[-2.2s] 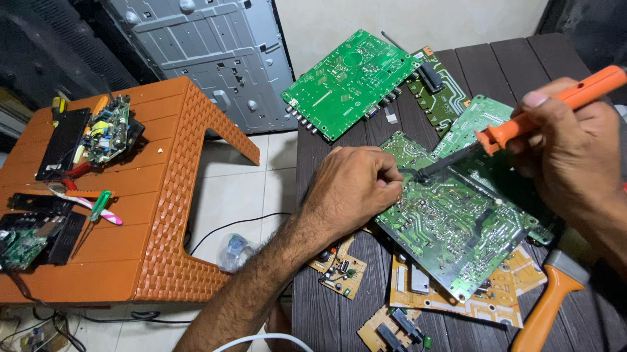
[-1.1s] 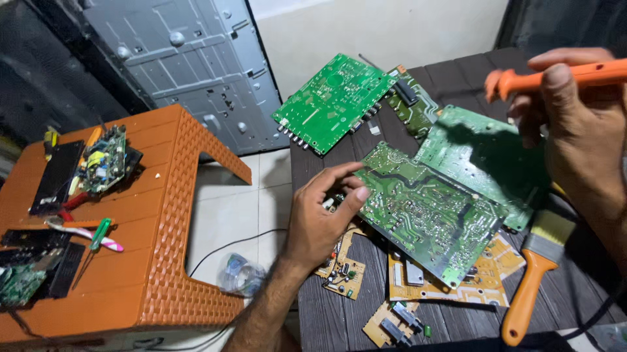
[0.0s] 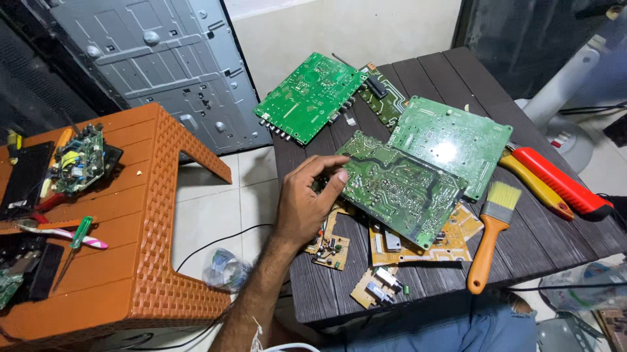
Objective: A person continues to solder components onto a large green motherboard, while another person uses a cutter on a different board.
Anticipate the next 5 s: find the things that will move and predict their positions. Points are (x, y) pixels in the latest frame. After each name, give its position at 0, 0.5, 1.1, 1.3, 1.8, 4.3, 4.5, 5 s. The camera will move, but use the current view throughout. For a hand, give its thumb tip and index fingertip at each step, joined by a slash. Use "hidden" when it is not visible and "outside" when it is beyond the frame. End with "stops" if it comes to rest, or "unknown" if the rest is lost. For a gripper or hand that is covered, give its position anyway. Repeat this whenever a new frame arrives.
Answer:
orange soldering iron: hidden (602, 109) (512, 114) stops
large green circuit board with black stripe: (396, 189) (402, 186) (402, 187) (400, 186) (400, 187) (354, 169) (345, 171) (359, 167)
red utility cutter: (558, 182) (558, 182) (558, 182) (558, 182) (558, 182) (553, 238) (492, 151) (425, 141)
left hand: (346, 169)/(349, 157) (348, 170)/(353, 160) (348, 169)/(354, 161) (349, 168)/(355, 161) (347, 170)/(354, 161) (285, 154)/(268, 124) (279, 136)/(267, 112) (298, 113)/(296, 91)

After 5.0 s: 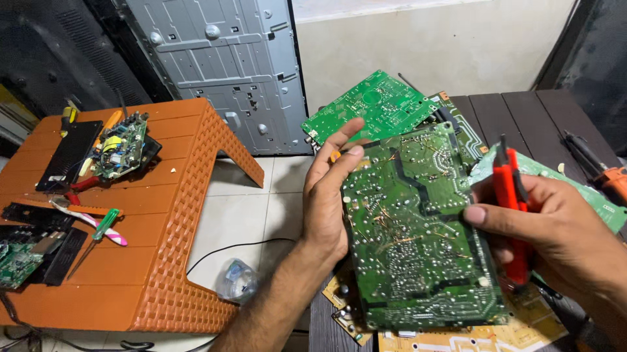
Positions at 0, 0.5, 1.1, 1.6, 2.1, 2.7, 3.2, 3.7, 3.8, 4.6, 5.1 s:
large green circuit board with black stripe: (419, 227) (428, 184) (409, 192) (422, 202) (417, 209) (419, 211) (424, 214) (418, 208) (417, 207) (422, 209) (419, 204)
red utility cutter: (511, 210) (524, 201) (583, 168) (518, 186) (623, 198) outside (623, 216) (523, 209) (522, 218) hidden hidden
left hand: (358, 150)/(359, 123) (372, 196)/(389, 167) (367, 202)/(379, 163) (383, 216)/(392, 168) (381, 224)/(387, 169) (380, 228)/(389, 171) (383, 229)/(390, 170) (380, 223)/(385, 169) stops
right hand: (466, 215)/(473, 206) (482, 195)/(491, 187) (537, 178)/(531, 156) (502, 194)/(499, 172) (506, 201)/(482, 190) (490, 214)/(484, 199) (483, 225)/(480, 212) (488, 214)/(495, 205) (483, 218)/(493, 211) (475, 225)/(483, 215) (475, 224)/(484, 216)

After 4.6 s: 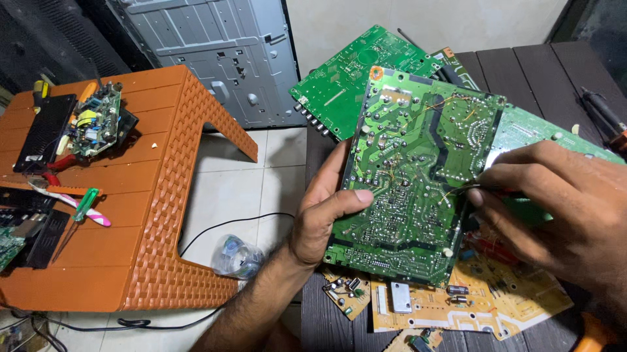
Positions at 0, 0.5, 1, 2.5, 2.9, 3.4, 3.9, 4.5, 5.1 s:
red utility cutter: hidden hidden (519, 185) hidden (504, 191) (499, 193) (490, 196) hidden hidden
left hand: (364, 195)/(375, 133) (367, 195)/(373, 130) (367, 200)/(381, 134) (368, 196)/(378, 133) (371, 198)/(381, 136) (376, 196)/(386, 139) (375, 195)/(386, 138) (369, 191)/(378, 134) (372, 190)/(377, 133)
right hand: (471, 192)/(480, 181) (471, 191)/(482, 182) (469, 188)/(464, 182) (457, 208)/(463, 188) (445, 190)/(451, 185) (445, 191)/(448, 190) (439, 199)/(444, 196) (438, 209)/(448, 200) (436, 190)/(446, 184)

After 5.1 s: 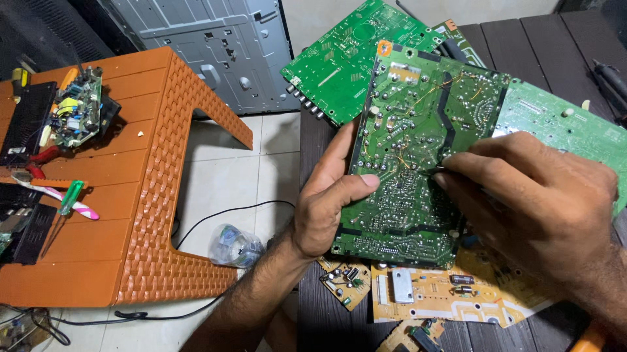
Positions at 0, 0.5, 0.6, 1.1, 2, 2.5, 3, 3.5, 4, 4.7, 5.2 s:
red utility cutter: hidden hidden hidden (604, 194) (600, 190) (596, 194) (597, 192) (479, 176) (481, 177) (490, 175) (483, 169)
left hand: (370, 176)/(376, 114) (373, 177)/(378, 115) (373, 177)/(377, 115) (374, 177)/(380, 114) (373, 176)/(377, 114) (373, 175)/(379, 112) (373, 175)/(379, 111) (376, 177)/(382, 114) (378, 178)/(384, 115) (365, 165)/(383, 119) (384, 191)/(377, 139)
right hand: (439, 174)/(450, 168) (435, 179)/(448, 173) (436, 173)/(449, 169) (438, 174)/(447, 168) (429, 184)/(442, 175) (431, 179)/(443, 170) (431, 177)/(444, 171) (436, 172)/(449, 164) (436, 173)/(449, 167) (443, 173)/(459, 163) (436, 168)/(454, 155)

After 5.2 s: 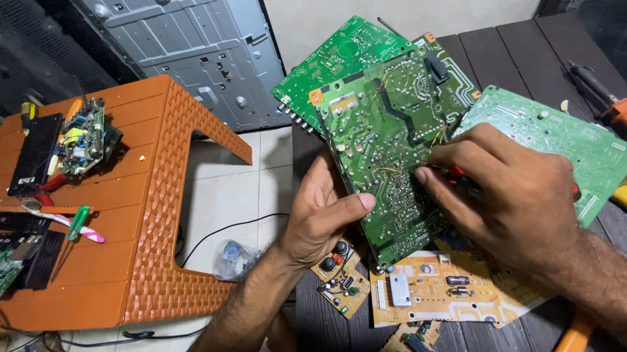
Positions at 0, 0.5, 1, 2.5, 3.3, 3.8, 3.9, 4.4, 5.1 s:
large green circuit board with black stripe: (394, 159) (394, 161) (393, 160) (401, 149) (374, 121) (371, 130) stops
red utility cutter: (460, 173) (454, 176) (456, 176) (569, 153) (599, 137) (614, 177) (601, 172) (582, 178) (454, 161)
left hand: (370, 199)/(362, 150) (374, 202)/(363, 145) (372, 197)/(365, 150) (361, 195)/(354, 127) (365, 160)/(357, 160) (369, 169)/(366, 149) (369, 169)/(368, 140) (380, 172)/(385, 145) (381, 175)/(384, 143)
right hand: (418, 174)/(434, 161) (418, 166)/(429, 160) (419, 165)/(431, 158) (479, 165)/(503, 125) (551, 133)/(544, 105) (446, 166)/(451, 157) (435, 180)/(442, 170) (426, 162)/(431, 155) (427, 155)/(434, 151)

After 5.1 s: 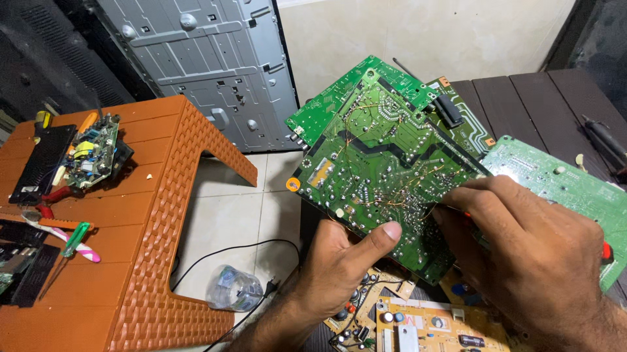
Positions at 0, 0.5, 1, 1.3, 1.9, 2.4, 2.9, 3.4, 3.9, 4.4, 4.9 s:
large green circuit board with black stripe: (389, 176) (393, 179) (395, 179) (395, 183) (398, 186) (399, 189) (401, 199) (388, 194) stops
red utility cutter: (472, 215) (481, 216) (615, 254) (626, 253) outside (578, 241) (541, 238) (513, 235) outside outside outside
left hand: (397, 225)/(400, 189) (400, 226)/(404, 194) (401, 225)/(408, 200) (400, 227)/(410, 206) (404, 232)/(412, 206) (398, 232)/(403, 210) (392, 233)/(392, 226) (389, 223)/(388, 228) (390, 226)/(390, 231) (391, 228)/(398, 217) (392, 227)/(374, 239)
right hand: (443, 206)/(451, 202) (444, 210)/(457, 208) (444, 212)/(453, 210) (444, 212)/(457, 213) (448, 220)/(458, 213) (454, 252)/(532, 249) (493, 216)/(538, 221) (477, 244)/(492, 232) (459, 235)/(487, 236) (457, 236)/(477, 235) (458, 232)/(472, 230)

